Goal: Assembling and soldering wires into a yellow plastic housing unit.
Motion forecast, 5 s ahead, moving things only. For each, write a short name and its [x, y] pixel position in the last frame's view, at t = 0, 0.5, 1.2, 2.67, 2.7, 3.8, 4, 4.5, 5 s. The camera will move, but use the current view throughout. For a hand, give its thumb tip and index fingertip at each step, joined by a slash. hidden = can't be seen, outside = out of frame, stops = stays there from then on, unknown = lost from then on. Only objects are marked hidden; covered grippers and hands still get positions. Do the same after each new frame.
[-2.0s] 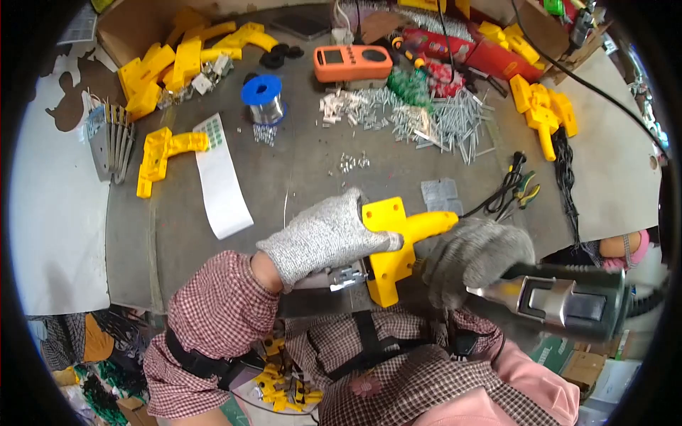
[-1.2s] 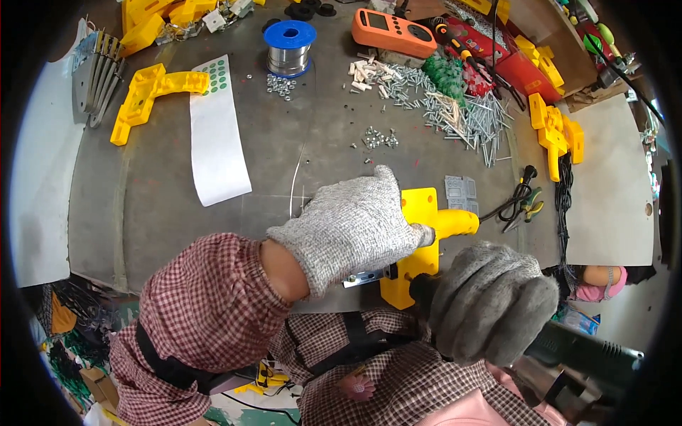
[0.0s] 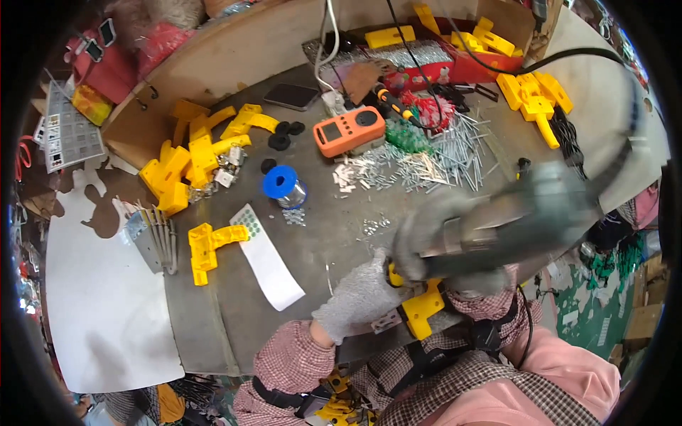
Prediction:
yellow corded tool with metal heating plate: [420, 300] [425, 311] [408, 290] stops
dark green electric screwdriver: [506, 226] [473, 276] [495, 206] [485, 212] stops
left hand: [415, 292]/[400, 263] [406, 290]/[400, 259] [271, 222]/[264, 220] [355, 294]/[352, 289] [360, 299]/[357, 295] [370, 298]/[367, 288] [368, 297]/[365, 287] [370, 300]/[369, 291] [375, 301]/[369, 291]
right hand: [495, 269]/[468, 223] [452, 300]/[404, 256] [527, 179]/[509, 167] [517, 175]/[498, 170] [517, 174]/[497, 169] [527, 180]/[498, 163] [525, 180]/[498, 165] [522, 178]/[499, 178] [525, 179]/[500, 180]

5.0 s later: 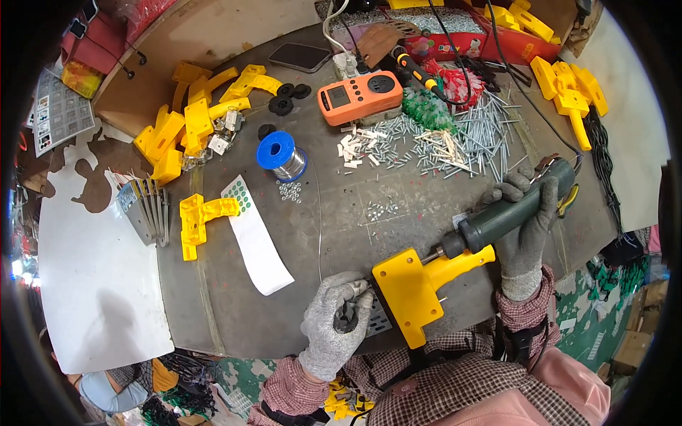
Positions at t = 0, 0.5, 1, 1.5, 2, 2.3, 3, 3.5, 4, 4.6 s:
yellow corded tool with metal heating plate: [407, 292] [406, 292] [404, 290] [404, 290] [405, 290] [403, 290] [397, 296] [406, 288] [381, 297] [368, 260]
dark green electric screwdriver: [508, 213] [510, 213] [534, 244] [523, 259] [522, 264] [521, 262] [518, 267] [582, 172] [585, 193] [585, 193]
left hand: [368, 296]/[361, 285] [369, 292]/[366, 287] [291, 215]/[292, 207] [359, 323]/[353, 317] [379, 334]/[368, 328] [381, 332]/[372, 326] [374, 327]/[372, 321] [371, 325]/[350, 285] [342, 325]/[319, 300] [362, 313]/[335, 285]
right hand: [556, 180]/[528, 176] [560, 183]/[534, 177] [580, 225]/[563, 201] [575, 231]/[557, 216] [577, 238]/[559, 227] [575, 238]/[554, 230] [561, 249]/[536, 239] [573, 187]/[582, 165] [506, 75]/[512, 55] [372, 82]/[365, 76]

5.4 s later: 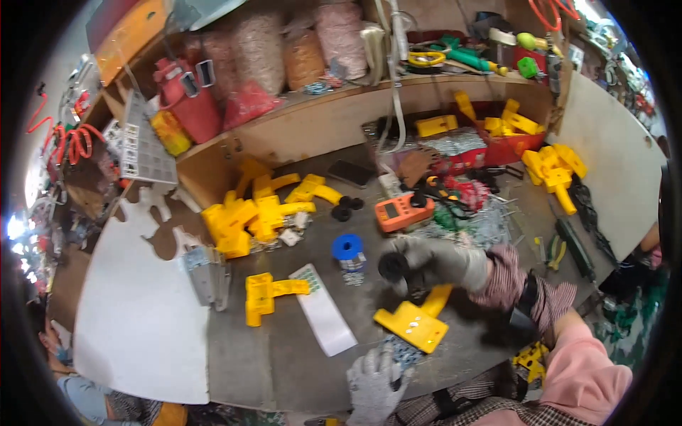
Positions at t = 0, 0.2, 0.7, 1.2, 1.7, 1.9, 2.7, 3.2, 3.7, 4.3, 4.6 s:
yellow corded tool with metal heating plate: [413, 325] [416, 325] [410, 328] [408, 329] [413, 331] [414, 333] [439, 326] [463, 349] stops
round black knob: [392, 266] [447, 282] [413, 321] [410, 324] [416, 326] [422, 327] [458, 330] [490, 332] stops
white sheet of green stickers: [323, 311] [323, 311] [323, 311] [323, 311] [323, 311] [323, 311] [323, 311] [323, 311] [375, 283] [381, 307] [365, 307]
left hand: [413, 372]/[389, 348] [410, 371]/[388, 348] [414, 368]/[390, 346] [415, 369]/[391, 346] [415, 369]/[385, 343] [421, 367]/[377, 332] [450, 299]/[426, 296] [363, 303]/[335, 289] [392, 325]/[355, 295] [373, 320]/[370, 313] [348, 309]/[339, 302]
right hand: [406, 261]/[383, 258] [459, 275]/[432, 275] [430, 329]/[418, 320] [426, 333]/[417, 321] [423, 324]/[413, 310] [425, 331]/[406, 328] [409, 196]/[397, 178] [472, 179]/[480, 167] [405, 299]/[409, 280] [394, 319]/[391, 305] [390, 304]/[393, 293]

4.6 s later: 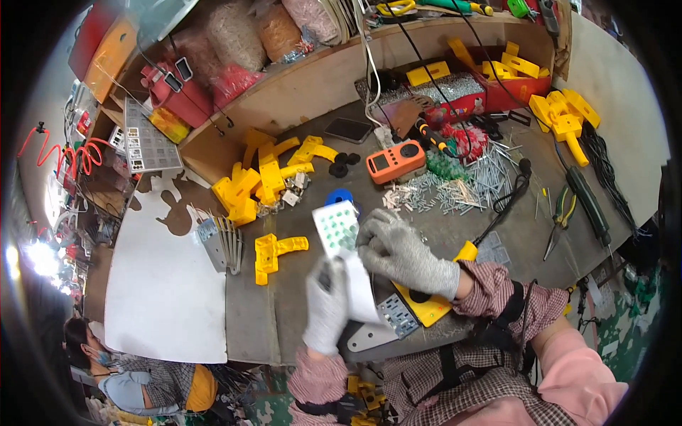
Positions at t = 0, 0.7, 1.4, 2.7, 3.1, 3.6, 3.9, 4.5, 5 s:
yellow corded tool with metal heating plate: [426, 306] [426, 286] [389, 390] hidden hidden hidden hidden hidden hidden
white sheet of green stickers: [350, 262] [309, 273] stops
metal heating plate with wires: hidden hidden hidden [236, 256] [218, 290] [432, 293] [414, 310] [421, 299] [444, 303]
black rectangular plastic spacer frame: hidden hidden hidden hidden hidden hidden hidden [487, 266] [450, 294]
left hand: [333, 264]/[327, 259] [409, 340]/[399, 311] [413, 386]/[397, 365] [247, 253]/[227, 255] [240, 298]/[213, 297] [411, 320]/[412, 291] [472, 314]/[468, 284] [474, 285]/[478, 271] [464, 316]/[456, 277]
right hand: [366, 257]/[369, 246] [420, 271]/[412, 262] [543, 274]/[536, 244] [580, 370]/[570, 371] [534, 379]/[513, 388] [520, 139]/[517, 133] [485, 133]/[476, 128] [508, 277]/[507, 267] [501, 254]/[493, 248]

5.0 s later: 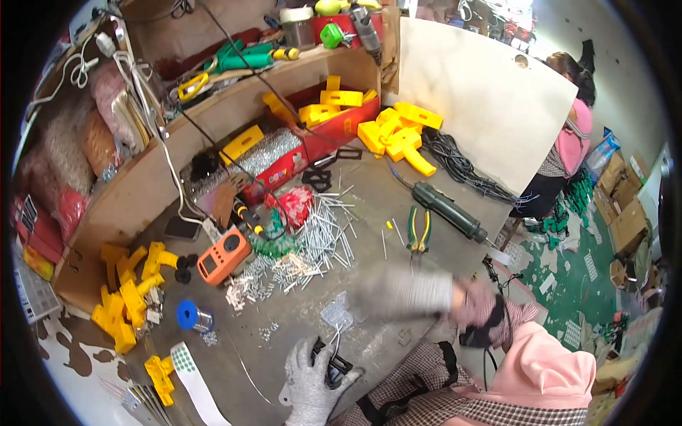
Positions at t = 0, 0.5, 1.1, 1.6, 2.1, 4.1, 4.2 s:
metal heating plate with wires: [332, 371] [304, 394] [302, 383] stops
black rectangular plastic spacer frame: [334, 360] [321, 381] [326, 379] stops
yellow plastic housing with handle: [404, 145] [388, 141] [308, 335] [316, 337] [318, 348] [137, 293] [135, 293]
yellow housing half with dial holes: hidden hidden [404, 141] [404, 141] [404, 141] [392, 126] [388, 126]
yellow housing cover half: hidden hidden [395, 132] [395, 132] [395, 132] [384, 134] [380, 133]
left hand: [359, 374]/[331, 344] [325, 393]/[288, 362] [328, 371]/[278, 340] [326, 372]/[281, 342] [331, 373]/[295, 345] [137, 315]/[121, 303] [145, 314]/[132, 302]
right hand: [370, 304]/[359, 301] [414, 167]/[420, 150] [364, 317]/[348, 282] [366, 316]/[352, 280] [345, 355]/[314, 329] [401, 139]/[401, 124] [398, 143]/[395, 127]

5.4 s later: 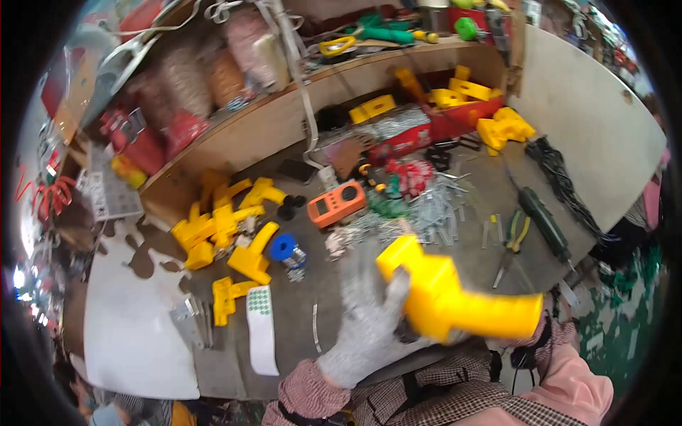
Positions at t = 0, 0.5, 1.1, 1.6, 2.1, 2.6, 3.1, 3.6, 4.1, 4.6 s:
black rectangular plastic spacer frame: [389, 341] [389, 341] [389, 341] [389, 341] [389, 341] [389, 341] [389, 341] [381, 341] [381, 337] [376, 338]
yellow housing half with dial holes: [432, 304] [399, 324] [429, 321] [429, 321] [414, 322] [420, 325] [413, 326] [412, 307] [385, 319] [384, 324]
yellow housing cover half: [432, 275] [473, 205] [473, 159] stops
long silver screw: hidden hidden hidden [412, 278] [415, 289] [423, 298] [411, 300] [398, 301] hidden hidden
long silver screw: hidden hidden hidden [443, 320] [440, 320] [436, 323] [423, 326] [409, 330] hidden hidden
left hand: [423, 328]/[388, 257] [411, 360]/[402, 305] [473, 238]/[468, 235] [419, 281]/[419, 270] [418, 287]/[420, 273] [420, 311]/[431, 284] [407, 333]/[409, 303] [391, 356]/[378, 316] [389, 355]/[366, 316] [387, 356]/[365, 319]
right hand: [389, 324]/[365, 275] [480, 229]/[474, 182] [493, 226]/[493, 219] [462, 305]/[454, 300] [456, 317]/[449, 312] [449, 318]/[445, 313] [436, 323]/[426, 310] [445, 320]/[438, 292] [422, 321]/[408, 294] [425, 331]/[414, 302]

